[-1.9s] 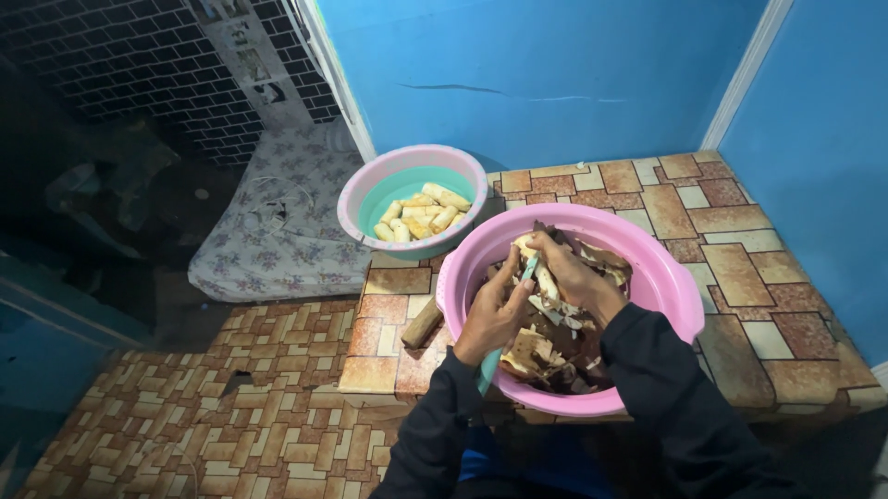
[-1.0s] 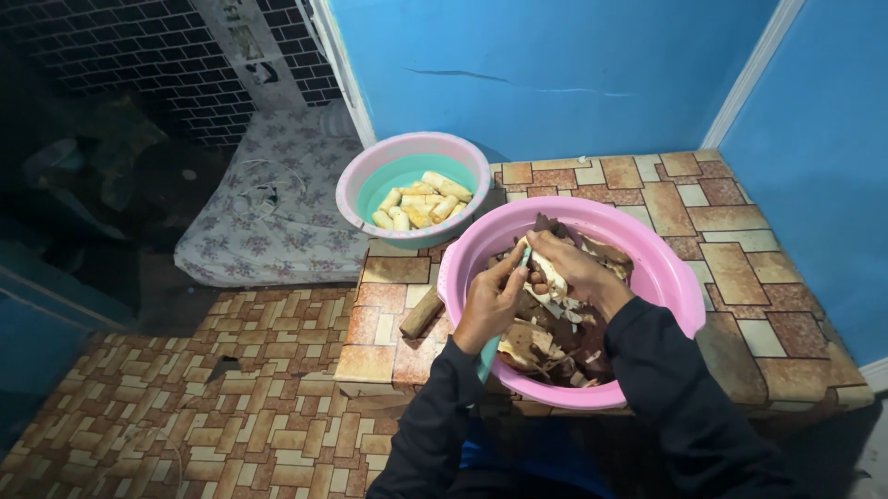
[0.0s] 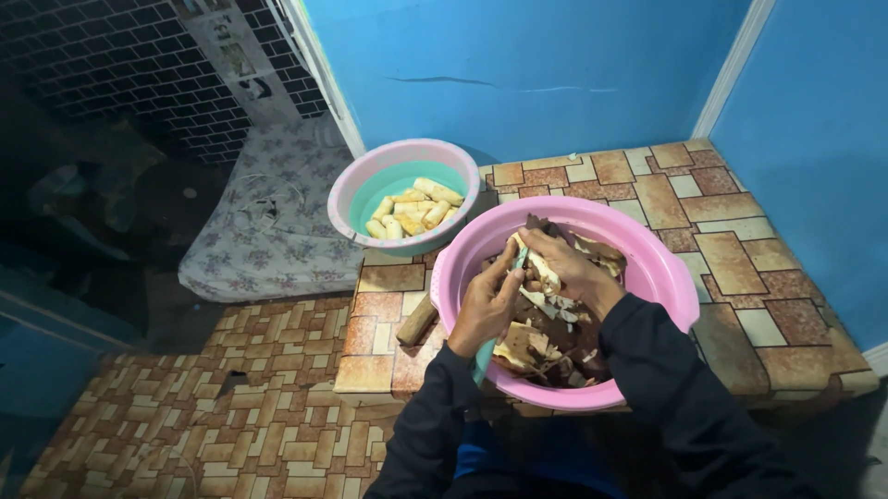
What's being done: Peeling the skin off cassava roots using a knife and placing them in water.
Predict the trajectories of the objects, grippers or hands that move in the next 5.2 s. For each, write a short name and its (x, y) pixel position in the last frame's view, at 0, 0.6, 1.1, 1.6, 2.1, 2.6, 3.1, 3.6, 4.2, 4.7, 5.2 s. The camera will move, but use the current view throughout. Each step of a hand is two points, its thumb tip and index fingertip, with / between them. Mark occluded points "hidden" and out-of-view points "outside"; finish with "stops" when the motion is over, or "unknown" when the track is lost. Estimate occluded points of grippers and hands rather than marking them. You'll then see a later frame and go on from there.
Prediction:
teal-handled knife: (499, 310) (494, 311) (500, 311) (496, 312) (494, 310) (496, 310) (496, 312) (500, 322) (239, 264) (231, 264) (520, 281)
slender peeled cassava root: (538, 263) (541, 256) (537, 264) (543, 269) (545, 267) (544, 262) (543, 269) (552, 267) (540, 240) (542, 261) (573, 237)
left hand: (517, 277)/(517, 243) (507, 270)/(512, 241) (520, 280)/(506, 240) (520, 280)/(513, 247) (510, 275)/(514, 253) (516, 278)/(510, 244) (516, 273)/(512, 248) (520, 281)/(513, 259) (220, 205)/(178, 201) (221, 201)/(209, 185) (541, 225)/(539, 208)
right hand: (516, 230)/(514, 244) (533, 211)/(520, 239) (513, 229)/(511, 255) (516, 227)/(515, 243) (522, 228)/(521, 248) (520, 230)/(517, 257) (513, 236)/(522, 264) (542, 222)/(547, 235) (522, 233)/(545, 235) (533, 238)/(552, 229) (568, 210)/(548, 220)

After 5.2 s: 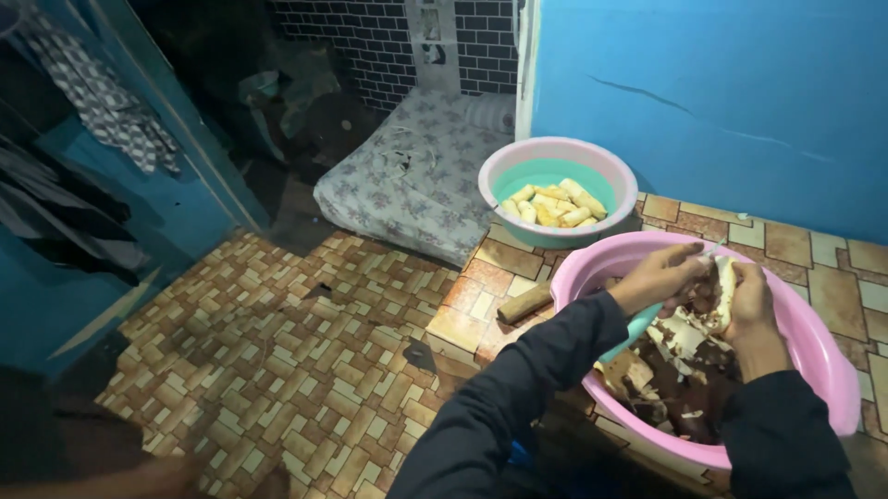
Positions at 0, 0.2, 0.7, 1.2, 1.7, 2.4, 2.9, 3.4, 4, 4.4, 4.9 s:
teal-handled knife: (652, 308) (652, 302) (678, 292) (698, 291) (695, 290) (684, 293) (688, 305) (682, 296) stops
slender peeled cassava root: (724, 291) (725, 292) (730, 287) (746, 283) (735, 276) (728, 274) (738, 284) stops
left hand: (706, 261)/(705, 245) (700, 268)/(691, 248) (720, 272)/(717, 247) (734, 275)/(736, 246) (735, 285)/(735, 239) (730, 287)/(726, 239) (728, 300)/(731, 256) (721, 295)/(733, 265) (722, 297)/(732, 263) (719, 286)/(736, 256) (720, 295)/(733, 263)
right hand: (732, 261)/(703, 264) (734, 268)/(717, 267) (742, 264)/(726, 261) (743, 261)/(728, 265) (781, 257)/(739, 248) (752, 254)/(723, 247) (771, 253)/(731, 266) (759, 264)/(724, 275) (758, 262)/(720, 277) (784, 256)/(730, 276) (759, 268)/(725, 278)

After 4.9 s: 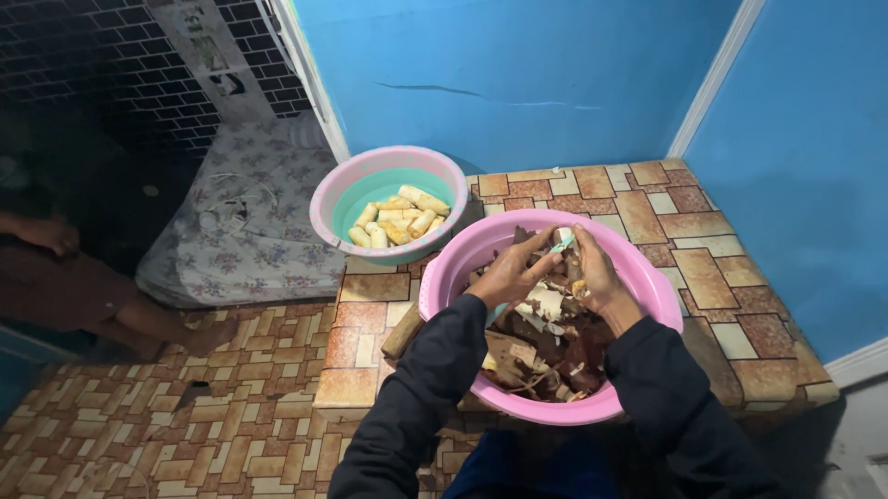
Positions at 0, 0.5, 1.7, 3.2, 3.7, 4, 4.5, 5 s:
teal-handled knife: (529, 277) (513, 270) (521, 277) (546, 278) (542, 279) (544, 276) stops
slender peeled cassava root: (568, 248) (560, 248) (585, 230) (582, 218) (579, 219) stops
left hand: (557, 262)/(557, 229) (540, 241)/(540, 215) (540, 246)/(551, 225) (571, 267)/(575, 227) (569, 267)/(572, 233) (568, 263)/(573, 235) (572, 268)/(578, 237) (572, 265)/(581, 237)
right hand: (577, 224)/(557, 241) (554, 247)/(562, 224) (598, 212)/(576, 205) (594, 198)/(576, 199) (595, 198)/(578, 204) (595, 204)/(582, 212) (594, 200)/(582, 210) (586, 203)/(566, 213)

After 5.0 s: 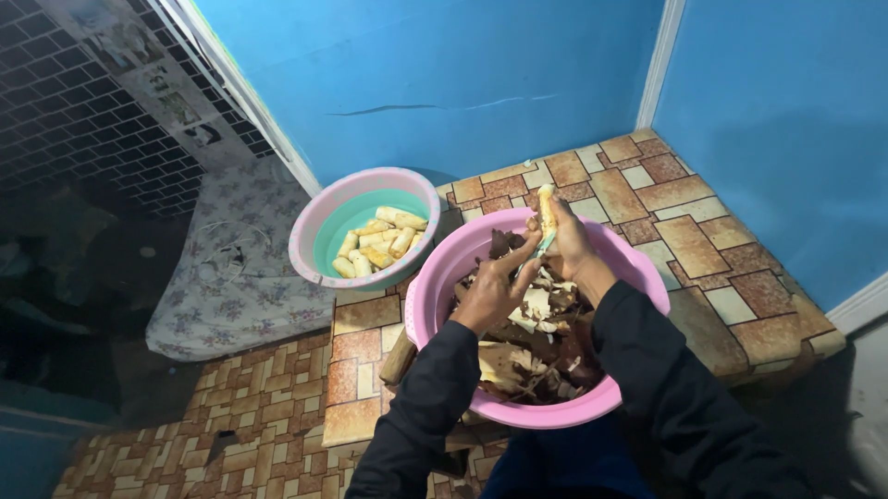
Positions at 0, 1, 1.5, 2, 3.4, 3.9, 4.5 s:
left hand: (541, 263)/(545, 234) (547, 268)/(555, 237) (535, 264)/(544, 233) (548, 271)/(545, 223) (523, 253)/(530, 221) (536, 258)/(532, 219) (529, 257)/(532, 225)
right hand: (551, 195)/(534, 208) (551, 195)/(528, 207) (554, 196)/(533, 212) (570, 183)/(545, 187) (547, 202)/(537, 215) (549, 196)/(524, 209) (550, 195)/(526, 212)

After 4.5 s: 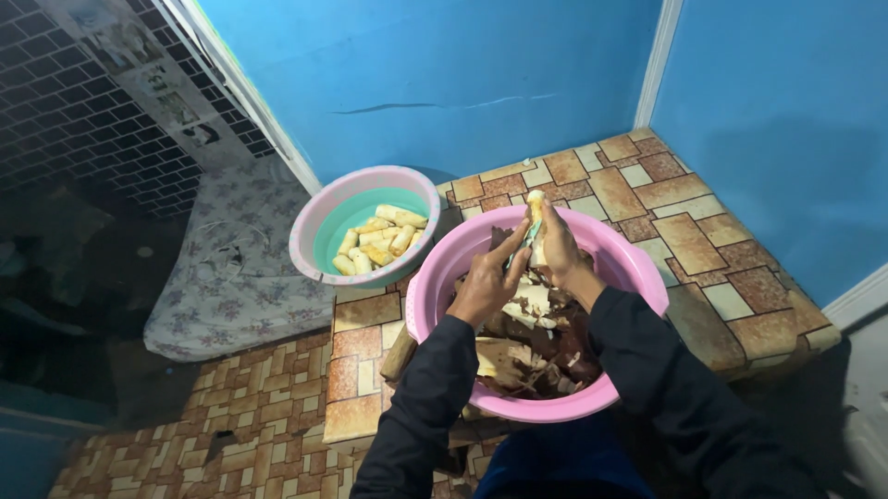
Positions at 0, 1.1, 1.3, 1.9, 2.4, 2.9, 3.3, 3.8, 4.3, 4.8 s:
teal-handled knife: (509, 272) (493, 277) (498, 275) (496, 272) (484, 275) (473, 302) (479, 300) (495, 289) (513, 270) (520, 261)
slender peeled cassava root: (536, 226) (528, 234) (526, 237) (527, 240) (533, 238) (563, 246) (585, 246) (595, 242) (609, 235) (580, 218)
large pink basin of peels: (536, 312) (536, 312) (536, 312) (536, 312) (536, 312) (530, 308) (531, 310) (538, 307) (554, 298) (551, 295)
left hand: (525, 257)/(528, 225) (517, 248)/(515, 213) (516, 248)/(513, 213) (516, 250)/(515, 215) (499, 239)/(503, 217) (484, 246)/(498, 261) (490, 246)/(504, 254) (504, 240)/(511, 239) (520, 230)/(532, 225) (529, 208)/(537, 200)
right hand: (545, 195)/(522, 213) (528, 207)/(514, 221) (527, 206)/(511, 222) (521, 207)/(508, 229) (529, 203)/(517, 231) (560, 218)/(548, 243) (580, 215)/(567, 242) (580, 212)/(575, 239) (602, 207)/(588, 229) (582, 185)/(558, 209)

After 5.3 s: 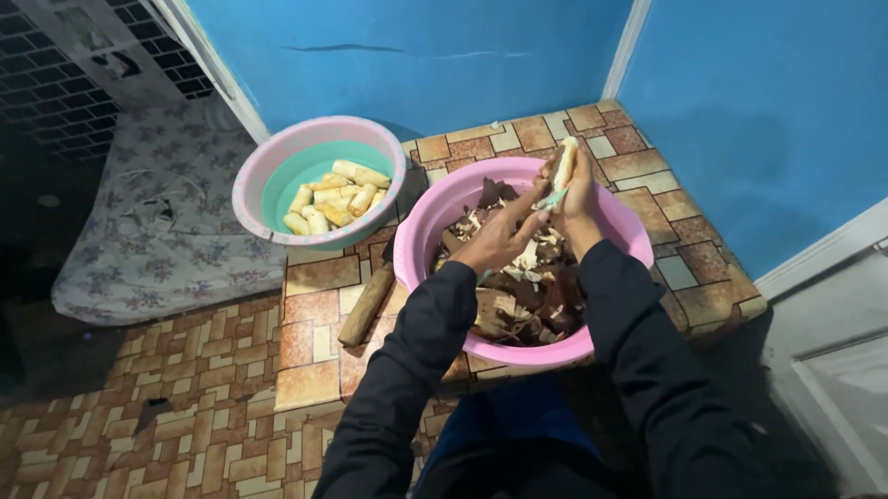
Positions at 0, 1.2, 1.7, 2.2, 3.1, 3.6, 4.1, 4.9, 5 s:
right hand: (576, 142)/(551, 158) (567, 152)/(545, 171) (567, 150)/(544, 163) (561, 156)/(541, 175) (589, 144)/(562, 146) (568, 150)/(543, 163) (585, 146)/(557, 151) (571, 147)/(547, 162) (570, 144)/(548, 160)

